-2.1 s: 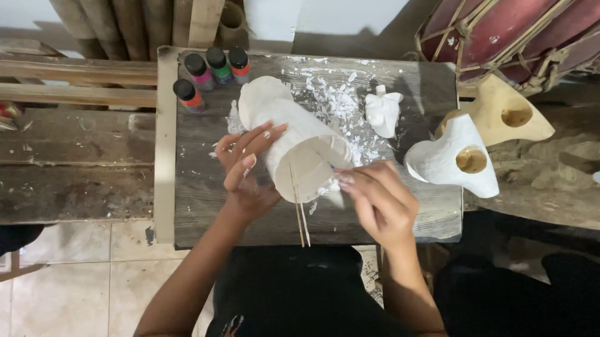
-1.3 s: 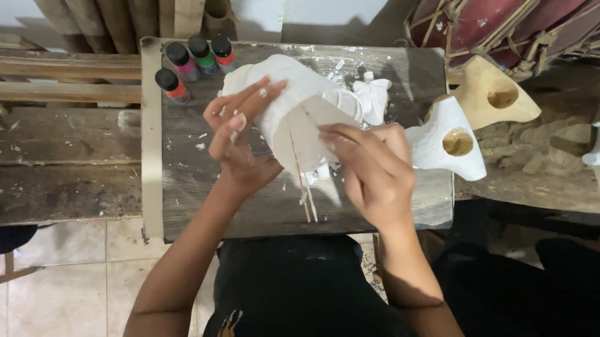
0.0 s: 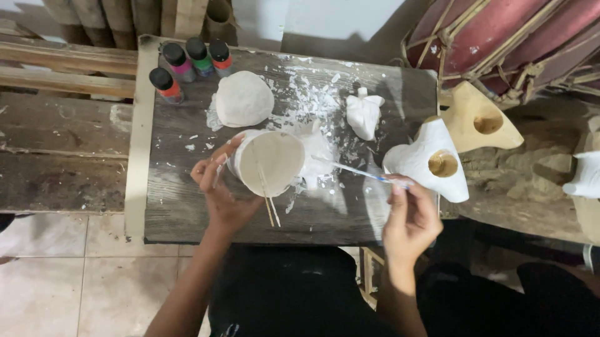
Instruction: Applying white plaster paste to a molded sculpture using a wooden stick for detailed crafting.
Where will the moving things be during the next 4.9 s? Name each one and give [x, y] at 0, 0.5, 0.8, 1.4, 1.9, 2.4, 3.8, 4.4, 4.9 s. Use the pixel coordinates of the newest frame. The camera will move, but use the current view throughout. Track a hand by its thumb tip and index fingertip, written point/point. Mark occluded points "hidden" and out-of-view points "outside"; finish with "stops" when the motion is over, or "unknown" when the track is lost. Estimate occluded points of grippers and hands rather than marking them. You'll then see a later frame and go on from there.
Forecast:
white plaster cup with stirring sticks: [268, 163] [264, 161] [259, 158] [266, 160] [267, 157] [271, 161] [291, 159] [257, 154] [253, 152]
thin plaster-coated brush: [358, 171] [349, 168] [352, 166] [348, 149] [353, 169] [356, 157] [312, 162] [348, 169] [335, 168]
left hand: [279, 180]/[223, 160] [279, 179]/[225, 157] [275, 173]/[226, 154] [288, 177]/[236, 153] [281, 179]/[235, 155] [282, 179]/[230, 160] [299, 178]/[267, 174] [269, 174]/[210, 151] [265, 176]/[221, 139]
right hand: [399, 186]/[400, 185] [371, 174]/[366, 175] [381, 168]/[373, 167] [379, 147]/[371, 146] [383, 170]/[373, 170] [382, 157]/[373, 155] [331, 168]/[318, 168] [385, 176]/[384, 172] [370, 176]/[368, 172]

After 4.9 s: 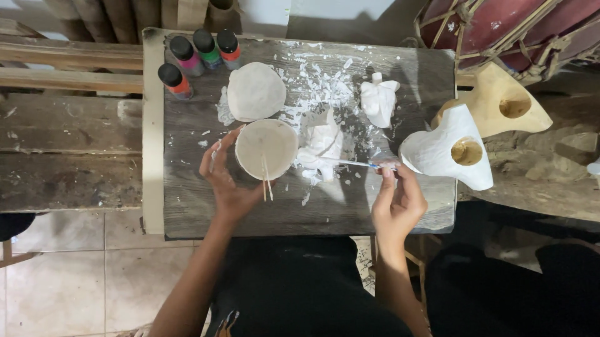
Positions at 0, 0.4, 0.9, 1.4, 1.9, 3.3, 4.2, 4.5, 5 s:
white plaster cup with stirring sticks: [266, 150] [266, 148] [266, 148] [266, 150] [274, 170] [304, 139] [324, 142] [321, 151] [280, 164]
thin plaster-coated brush: [352, 163] [349, 166] [335, 167] [341, 162] [313, 169] [335, 147] [347, 149] [383, 173] [378, 171]
left hand: [280, 173]/[234, 138] [282, 169]/[227, 135] [282, 170]/[225, 136] [278, 176]/[222, 143] [285, 197]/[244, 190] [299, 156]/[239, 164] [324, 165]/[273, 173] [329, 164]/[275, 181] [299, 176]/[237, 176]
right hand: [388, 169]/[386, 166] [385, 174]/[383, 172] [371, 172]/[366, 168] [376, 170]/[372, 166] [329, 178]/[325, 175] [369, 174]/[336, 163] [381, 165]/[358, 165] [410, 184]/[398, 175] [432, 181]/[427, 178]

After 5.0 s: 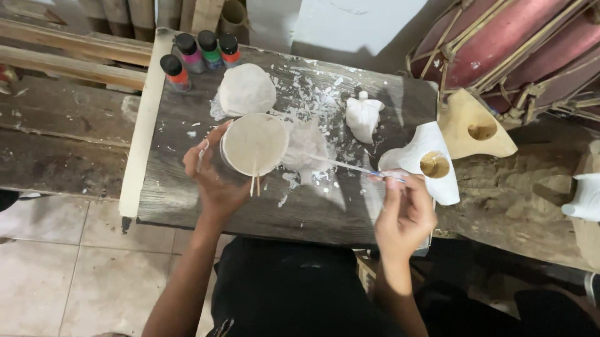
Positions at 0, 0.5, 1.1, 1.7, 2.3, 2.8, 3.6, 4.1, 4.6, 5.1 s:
white plaster cup with stirring sticks: [253, 146] [250, 136] [242, 141] [243, 141] [242, 141] [244, 140] [264, 148] [263, 132] [270, 109] [270, 116]
thin plaster-coated brush: [345, 166] [332, 149] [331, 150] [333, 157] [339, 158] [348, 159] [356, 159] [330, 153] [302, 131] [330, 142]
left hand: [271, 164]/[208, 147] [268, 162]/[219, 133] [269, 166]/[212, 136] [271, 169]/[211, 136] [273, 166]/[209, 133] [278, 162]/[208, 129] [286, 180]/[235, 159] [254, 139]/[226, 152] [257, 122]/[241, 114] [268, 121]/[234, 120]
right hand: [393, 179]/[389, 176] [359, 156]/[355, 154] [357, 156]/[350, 156] [362, 160]/[353, 161] [366, 164]/[359, 163] [373, 164]/[367, 163] [394, 171]/[390, 167] [346, 161]/[338, 155] [313, 131]/[307, 129] [374, 147]/[365, 147]

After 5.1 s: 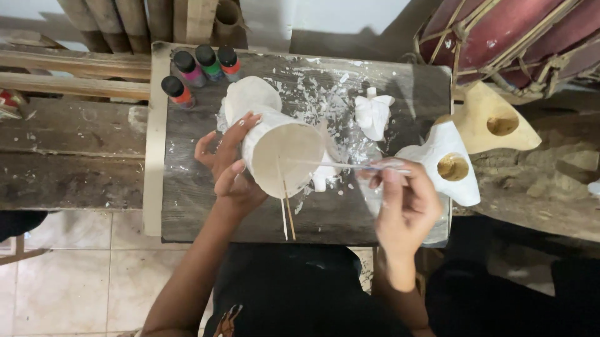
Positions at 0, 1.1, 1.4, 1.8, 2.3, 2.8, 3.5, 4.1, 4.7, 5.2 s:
white plaster cup with stirring sticks: [282, 153] [259, 161] [252, 159] [254, 162] [252, 162] [252, 162] [252, 162] [251, 162] [254, 164] [268, 179]
thin plaster-coated brush: [345, 166] [352, 181] [356, 182] [348, 184] [353, 193] [355, 199] [358, 197] [356, 173] [347, 162] [332, 190]
left hand: [281, 155]/[248, 167] [283, 174]/[227, 155] [278, 179]/[229, 151] [284, 185]/[232, 154] [282, 192]/[225, 162] [280, 195]/[223, 173] [281, 189]/[225, 167] [278, 188]/[227, 157] [273, 190]/[234, 154] [275, 192]/[236, 199]
right hand: [391, 170]/[381, 169] [384, 186]/[376, 187] [386, 187]/[378, 188] [377, 188]/[368, 190] [380, 197]/[370, 200] [387, 202]/[377, 203] [386, 200]/[375, 201] [378, 175]/[365, 176] [372, 164]/[361, 167] [364, 202]/[349, 198]

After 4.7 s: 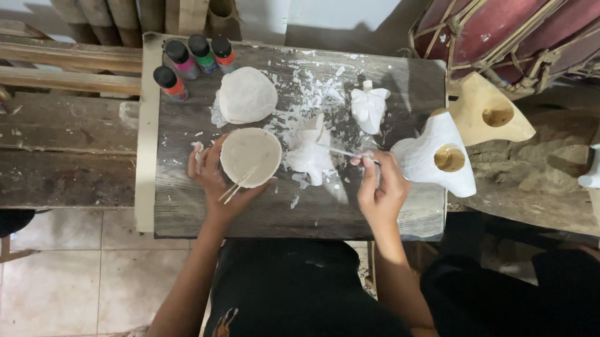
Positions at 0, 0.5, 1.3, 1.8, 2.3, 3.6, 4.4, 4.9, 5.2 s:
white plaster cup with stirring sticks: [250, 157] [266, 170] [282, 174] [251, 159] [248, 152] stops
thin plaster-coated brush: [345, 153] [331, 180] [319, 184] [361, 155] [346, 144] [332, 146] [338, 141] [346, 146] [345, 141]
left hand: [270, 183]/[231, 146] [272, 184]/[234, 189] [288, 190]/[264, 199] [275, 174]/[207, 156] [269, 168]/[223, 138] [266, 170]/[200, 145] [273, 172]/[217, 134] [271, 174]/[203, 143] [271, 175]/[215, 144]
right hand: [370, 154]/[359, 158] [363, 191]/[348, 188] [327, 188]/[316, 186] [401, 159]/[391, 159] [377, 147]/[367, 146] [355, 150]/[346, 151] [363, 146]/[355, 147] [370, 149]/[362, 151] [368, 144]/[360, 145]

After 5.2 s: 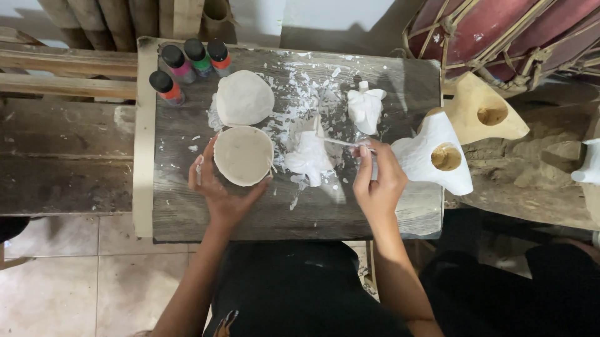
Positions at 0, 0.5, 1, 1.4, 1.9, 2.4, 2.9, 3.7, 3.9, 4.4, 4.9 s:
white plaster cup with stirring sticks: [244, 155] [244, 155] [243, 155] [243, 155] [248, 157] [272, 177] [296, 186] [277, 170] [264, 157] [255, 153] [252, 153]
thin plaster-coated brush: [343, 143] [349, 156] [333, 174] [323, 183] [348, 173] [355, 196] [311, 191] [405, 180] [378, 181] [365, 183] [365, 180]
left hand: [270, 177]/[213, 148] [272, 184]/[216, 151] [270, 181]/[215, 154] [269, 182]/[217, 153] [271, 182]/[224, 148] [284, 197]/[242, 194] [309, 189]/[271, 212] [295, 182]/[240, 175] [287, 176]/[236, 153] [281, 171]/[228, 152] [277, 174]/[224, 151]
right hand: [366, 145]/[358, 147] [373, 158]/[363, 158] [356, 178]/[347, 182] [347, 190]/[337, 191] [374, 179]/[362, 181] [391, 206]/[383, 202] [316, 197]/[305, 197] [447, 188]/[435, 183] [403, 186]/[393, 184] [387, 189]/[375, 186] [391, 189]/[380, 185]

